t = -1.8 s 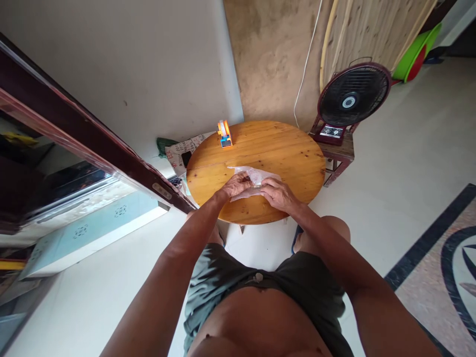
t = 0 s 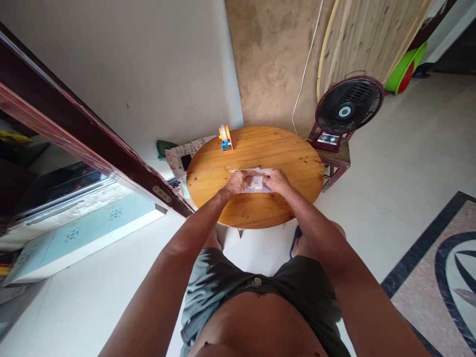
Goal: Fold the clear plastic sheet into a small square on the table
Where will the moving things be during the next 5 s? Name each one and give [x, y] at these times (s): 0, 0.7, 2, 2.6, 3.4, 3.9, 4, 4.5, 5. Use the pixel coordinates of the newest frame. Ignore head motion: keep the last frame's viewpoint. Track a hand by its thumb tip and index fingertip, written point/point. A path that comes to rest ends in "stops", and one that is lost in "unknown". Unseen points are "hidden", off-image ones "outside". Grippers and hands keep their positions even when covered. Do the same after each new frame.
left hand: [251, 178]/[254, 178] [262, 201]/[262, 183] [266, 200]/[266, 185] [266, 200]/[264, 185] [267, 199]/[265, 185] [259, 195]/[261, 182] [257, 191]/[261, 182] [253, 179]/[260, 176] [253, 172]/[254, 164]
right hand: [262, 177]/[261, 180] [262, 178]/[262, 178] [272, 178]/[280, 170] [277, 180]/[274, 179] [265, 179]/[263, 176] [260, 176]/[258, 173] [258, 175]/[257, 173] [259, 172]/[260, 170] [258, 181]/[254, 178]

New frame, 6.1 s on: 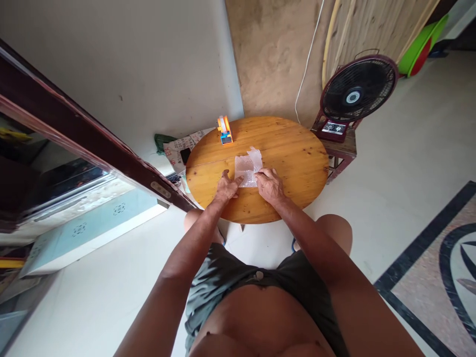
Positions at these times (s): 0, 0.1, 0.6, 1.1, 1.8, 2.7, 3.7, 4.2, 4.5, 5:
clear plastic sheet: [248, 170] [250, 169] [249, 168] [250, 168] [253, 166] stops
left hand: [244, 176]/[229, 170] [246, 175]/[232, 169] [249, 177]/[237, 167] [250, 174]/[239, 170] [250, 172]/[251, 176] [256, 169]/[257, 176] [257, 177]/[258, 173] [253, 177]/[256, 175] [255, 175]/[258, 174] [261, 181]/[261, 176]

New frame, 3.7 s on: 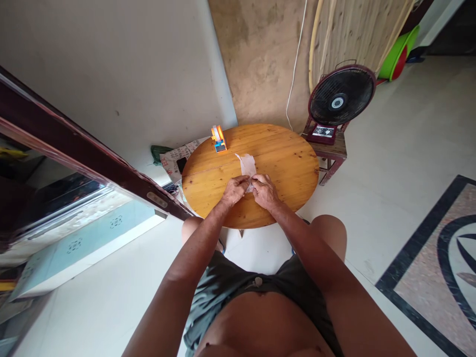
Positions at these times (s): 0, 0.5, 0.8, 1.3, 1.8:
right hand: [254, 187]/[247, 183] [254, 186]/[247, 182] [252, 186]/[246, 183] [257, 188]/[249, 174] [253, 171]/[247, 168]

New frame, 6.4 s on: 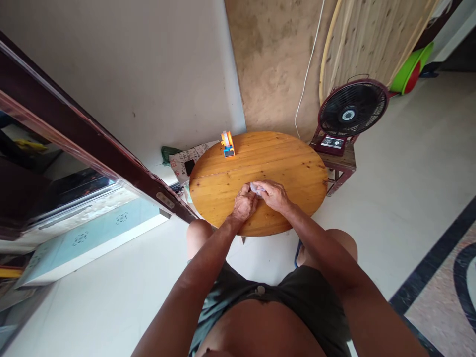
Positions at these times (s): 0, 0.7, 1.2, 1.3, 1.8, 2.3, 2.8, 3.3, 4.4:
left hand: [257, 197]/[260, 191] [259, 194]/[261, 189] [260, 186]/[261, 182] [263, 191]/[261, 181] [263, 190]/[260, 179] [262, 190]/[261, 180] [261, 191]/[260, 180] [262, 191]/[260, 180] [258, 189]/[255, 179]
right hand: [262, 190]/[252, 184] [261, 193]/[252, 189] [264, 185]/[259, 184] [264, 185]/[258, 184] [267, 186]/[257, 183] [264, 189]/[258, 186] [264, 189]/[258, 188] [263, 190]/[258, 187] [261, 193]/[263, 174]

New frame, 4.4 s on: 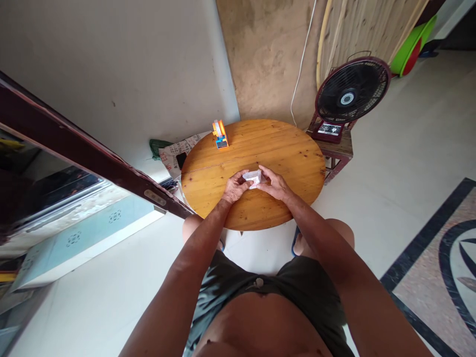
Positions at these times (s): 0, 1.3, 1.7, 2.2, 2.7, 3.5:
left hand: [253, 182]/[250, 171] [238, 180]/[237, 170] [257, 194]/[252, 174] [257, 190]/[252, 175] [237, 179]/[243, 171] [250, 191]/[257, 176]
right hand: [256, 186]/[258, 166] [266, 179]/[263, 168] [258, 191]/[257, 172] [258, 187]/[255, 174] [259, 187]/[256, 174] [259, 180]/[255, 175]

